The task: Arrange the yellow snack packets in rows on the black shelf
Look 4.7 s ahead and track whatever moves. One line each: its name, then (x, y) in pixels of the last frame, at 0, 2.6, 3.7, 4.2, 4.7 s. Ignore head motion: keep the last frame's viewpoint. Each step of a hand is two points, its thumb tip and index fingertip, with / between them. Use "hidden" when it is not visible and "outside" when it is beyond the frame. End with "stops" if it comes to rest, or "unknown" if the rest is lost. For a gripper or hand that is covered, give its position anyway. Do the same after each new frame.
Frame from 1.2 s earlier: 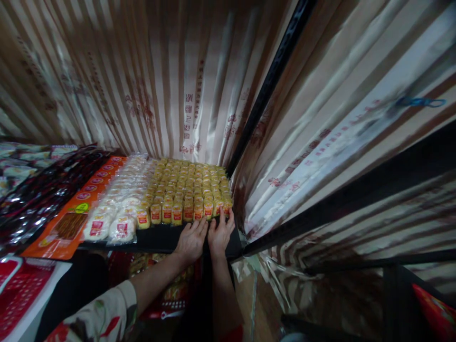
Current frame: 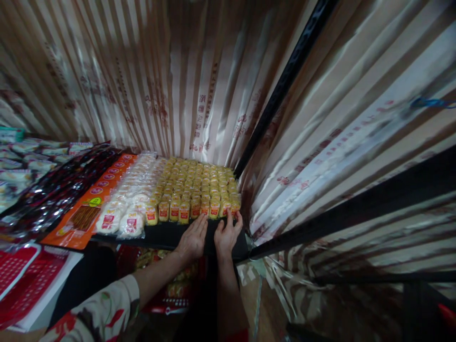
yellow snack packet with red label: hidden hidden (191, 253) (227, 232) (236, 220)
left hand: (202, 236)/(209, 222) (148, 271)/(154, 271) (186, 266)/(185, 259) (217, 241)/(220, 236) (229, 227)/(231, 225)
right hand: (224, 222)/(228, 209) (155, 264)/(154, 263) (190, 261)/(197, 247) (229, 240)/(234, 229) (235, 232)/(245, 219)

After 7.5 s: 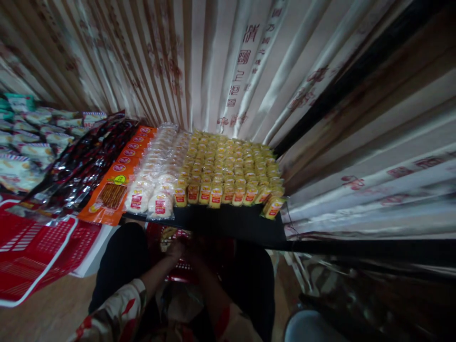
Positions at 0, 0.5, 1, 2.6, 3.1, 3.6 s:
yellow snack packet with red label: hidden hidden (199, 262) (265, 177) (287, 160) (293, 156)

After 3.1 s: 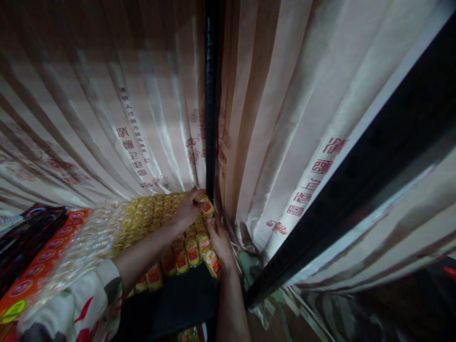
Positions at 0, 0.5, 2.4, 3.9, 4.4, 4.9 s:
yellow snack packet with red label: (213, 264) (213, 264) (213, 264) (213, 264) (211, 276) (217, 274)
yellow snack packet with red label: (205, 204) (213, 196) hidden (213, 212) stops
left hand: (206, 204)/(206, 191) (211, 198)/(217, 189) (218, 209)/(219, 210) unknown
right hand: (211, 219)/(213, 210) (207, 219)/(208, 211) (206, 221)/(203, 219) (231, 233)/(224, 217) (237, 231)/(227, 226) (236, 236)/(224, 230)

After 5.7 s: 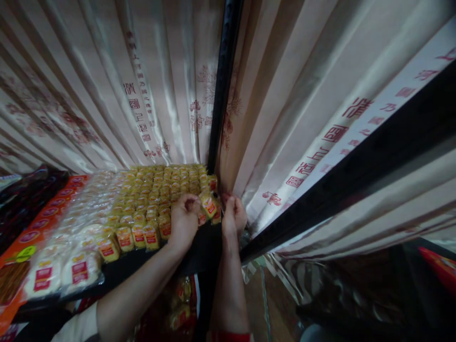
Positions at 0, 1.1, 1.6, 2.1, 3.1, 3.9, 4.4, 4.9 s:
yellow snack packet with red label: (209, 204) (218, 180) (216, 181) hidden hidden hidden hidden hidden
left hand: (199, 202)/(199, 202) (223, 180)/(221, 180) (217, 184)/(219, 171) unknown
right hand: (232, 198)/(227, 193) (220, 201)/(221, 187) (220, 199)/(221, 191) (215, 198)/(212, 195) (223, 197)/(219, 195) (218, 200)/(215, 196) (158, 237)/(151, 238) (158, 235)/(151, 239)

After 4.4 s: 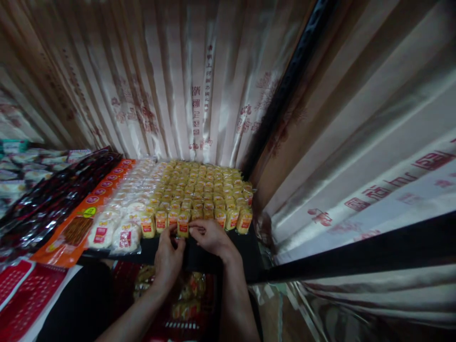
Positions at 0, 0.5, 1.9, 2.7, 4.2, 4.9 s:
yellow snack packet with red label: (183, 226) (181, 224) (254, 196) (253, 194) (250, 202) (250, 202)
left hand: (182, 236)/(176, 227) (184, 231)/(177, 228) (250, 199)/(255, 189) (253, 199)/(255, 202) (227, 240)/(236, 234) (216, 254)/(230, 248)
right hand: (193, 230)/(186, 229) (194, 229)/(186, 230) (248, 216)/(251, 210) (247, 219)/(252, 210) (259, 215)/(257, 210) (255, 215)/(254, 210)

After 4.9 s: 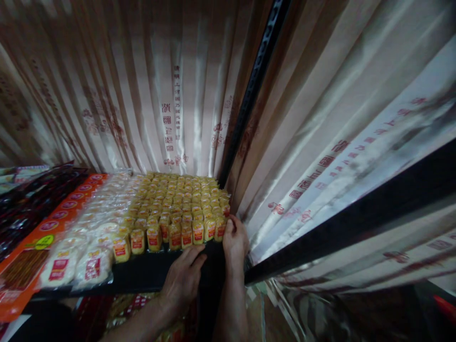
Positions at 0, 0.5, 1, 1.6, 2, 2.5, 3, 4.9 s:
left hand: (195, 266)/(209, 258) (208, 255)/(220, 249) (206, 258)/(219, 253) (206, 262)/(219, 252) (203, 264)/(216, 257) (202, 256)/(214, 240) (194, 269)/(207, 256) (200, 261)/(207, 250)
right hand: (230, 221)/(230, 217) (230, 211)/(223, 216) (232, 211)/(223, 214) unknown

